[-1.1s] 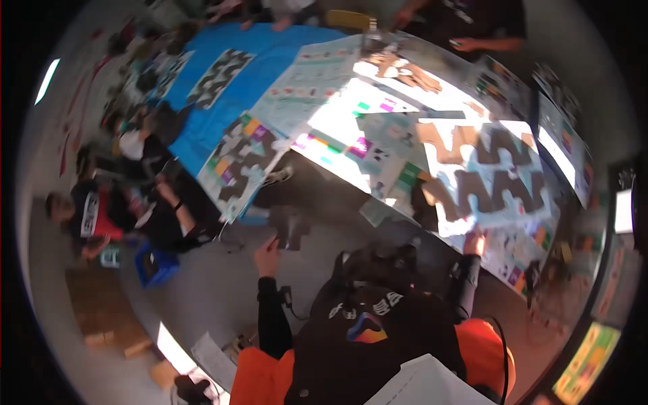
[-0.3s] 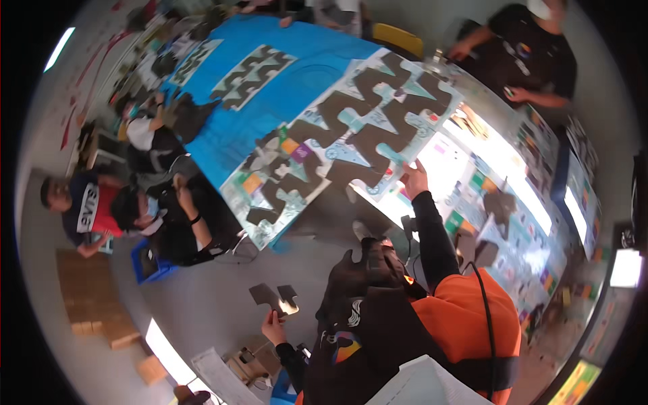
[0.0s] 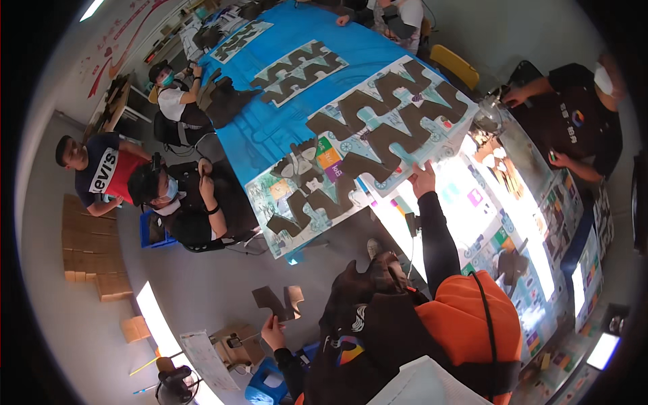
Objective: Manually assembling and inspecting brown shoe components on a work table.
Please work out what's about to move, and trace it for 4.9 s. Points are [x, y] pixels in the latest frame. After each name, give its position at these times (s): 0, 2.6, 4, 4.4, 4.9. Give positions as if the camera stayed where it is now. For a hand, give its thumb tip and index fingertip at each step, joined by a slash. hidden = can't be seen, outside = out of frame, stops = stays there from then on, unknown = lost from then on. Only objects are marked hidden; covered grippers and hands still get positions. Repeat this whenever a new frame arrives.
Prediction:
brown V-shaped shoe piece: [278, 304] [419, 300] [551, 291] [558, 296] hidden
light blue picture poster sheet: hidden [546, 338] [542, 319] [542, 319] hidden
left hand: [275, 317]/[273, 314] [384, 289]/[385, 280] [542, 286]/[541, 285] [525, 309]/[522, 309] [345, 322]/[348, 322]
right hand: [416, 163]/[419, 156] [519, 357]/[522, 358] [495, 391]/[496, 388] [518, 358]/[518, 354] [448, 300]/[444, 295]

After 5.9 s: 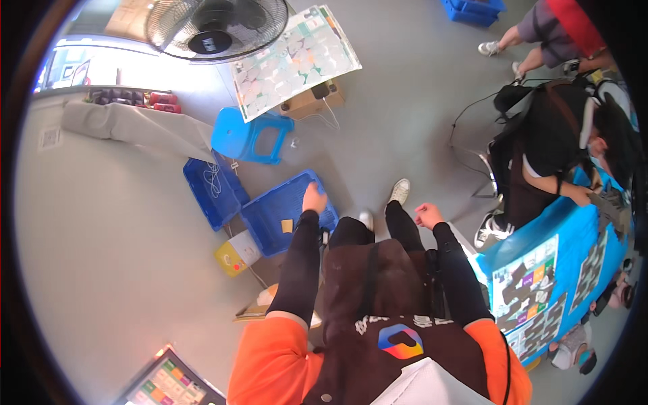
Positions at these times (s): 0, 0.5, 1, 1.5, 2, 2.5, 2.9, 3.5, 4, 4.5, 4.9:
black smartphone: [321, 89] [321, 89] [320, 91] [318, 93] [319, 93] hidden hidden hidden hidden [349, 139] [461, 213]
left hand: [323, 193]/[317, 184] [329, 113]/[325, 100] [327, 103]/[318, 100] [326, 103]/[324, 106] [326, 102]/[323, 104] [291, 89]/[286, 88] [297, 86]/[291, 81] [314, 85]/[303, 79] [328, 95]/[309, 96] [344, 158]/[344, 154] [437, 223]/[446, 197]
right hand: [419, 210]/[417, 211] [394, 185]/[392, 186] [379, 188]/[377, 189] [385, 190]/[383, 191] [386, 188]/[384, 188] [393, 187]/[391, 188] [387, 188]/[386, 187] [383, 188]/[382, 187] [383, 186]/[382, 185] [393, 195]/[391, 192] [413, 242]/[412, 239]

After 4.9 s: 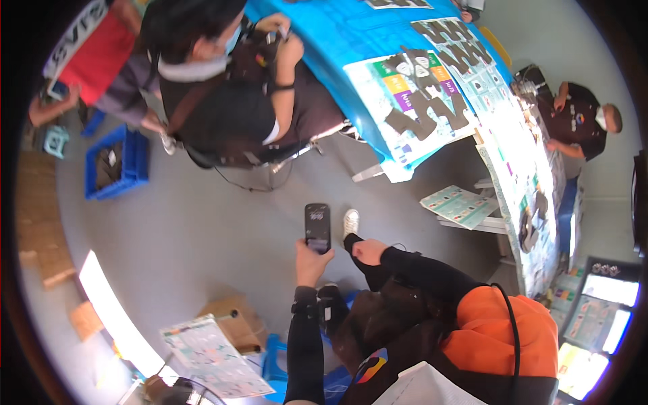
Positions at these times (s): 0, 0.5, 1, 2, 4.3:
black smartphone: [318, 228] [365, 157] [373, 139] [400, 200] hidden
left hand: [331, 251]/[306, 241] [369, 187]/[342, 169] [370, 170]/[350, 147] [407, 221]/[378, 213] [544, 254]/[542, 251]
right hand: [358, 255]/[356, 254] [418, 203]/[414, 203] [429, 218]/[425, 216] [493, 234]/[488, 233] [542, 265]/[535, 264]

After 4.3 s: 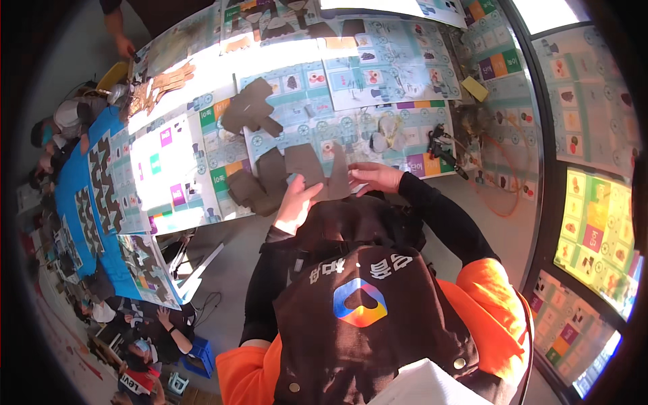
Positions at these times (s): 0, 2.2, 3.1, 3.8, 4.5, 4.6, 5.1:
brown V-shaped shoe piece: [318, 174] [381, 143] [382, 143] [385, 143] stops
black spray gun with orange hose: [442, 148] [401, 114] [403, 116] [411, 132] [413, 143] [415, 139] [420, 123]
left hand: [320, 183]/[319, 173] [373, 156]/[371, 161] stops
right hand: [357, 170]/[351, 172] [408, 127]/[399, 121] [410, 127]/[405, 121] [418, 142]/[410, 136] [420, 152]/[411, 145] [420, 149]/[412, 143] [423, 136]/[417, 126]

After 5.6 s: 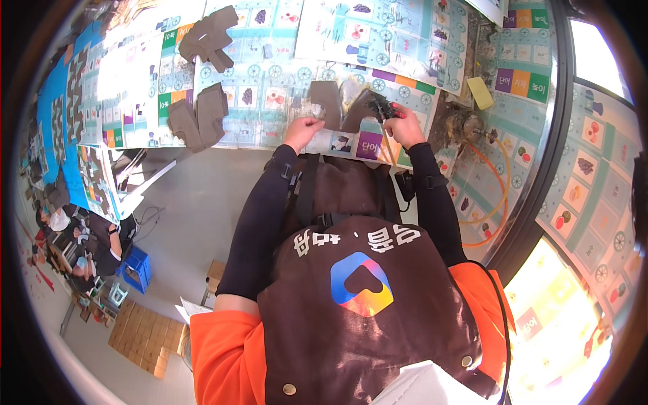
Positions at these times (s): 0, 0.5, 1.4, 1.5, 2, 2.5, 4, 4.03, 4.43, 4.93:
brown V-shaped shoe piece: [345, 112] [344, 112] [377, 85] [390, 70] [321, 30] [321, 30] hidden hidden hidden hidden
black spray gun with orange hose: [384, 108] [369, 127] [405, 129] [405, 130] [401, 131] hidden hidden hidden hidden hidden
right hand: [388, 124]/[388, 107] [378, 140]/[373, 128] [401, 146]/[413, 128] [401, 148]/[412, 130] [399, 147]/[411, 130] [400, 123]/[405, 113] [154, 255]/[156, 252] [153, 257]/[155, 254] [141, 269]/[142, 267] [125, 264]/[126, 263]

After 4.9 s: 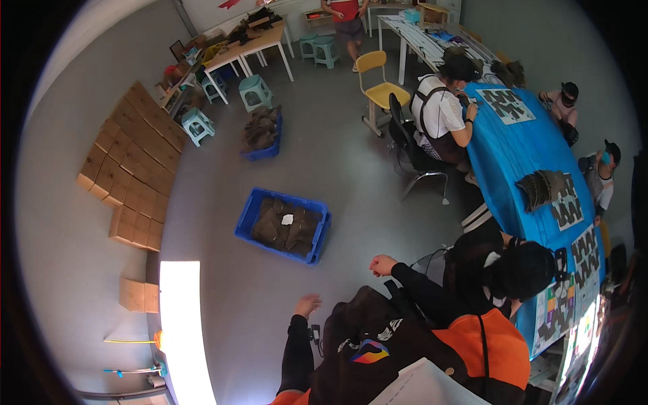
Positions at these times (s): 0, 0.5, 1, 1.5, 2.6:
left hand: [316, 295]/[319, 296] [303, 249]/[307, 250] [338, 180]/[339, 183] [355, 140]/[356, 143] [338, 115]/[338, 119]
right hand: [372, 267]/[371, 269] [373, 225]/[374, 229] [396, 185]/[396, 187] [394, 150]/[392, 150] [382, 149]/[380, 151]

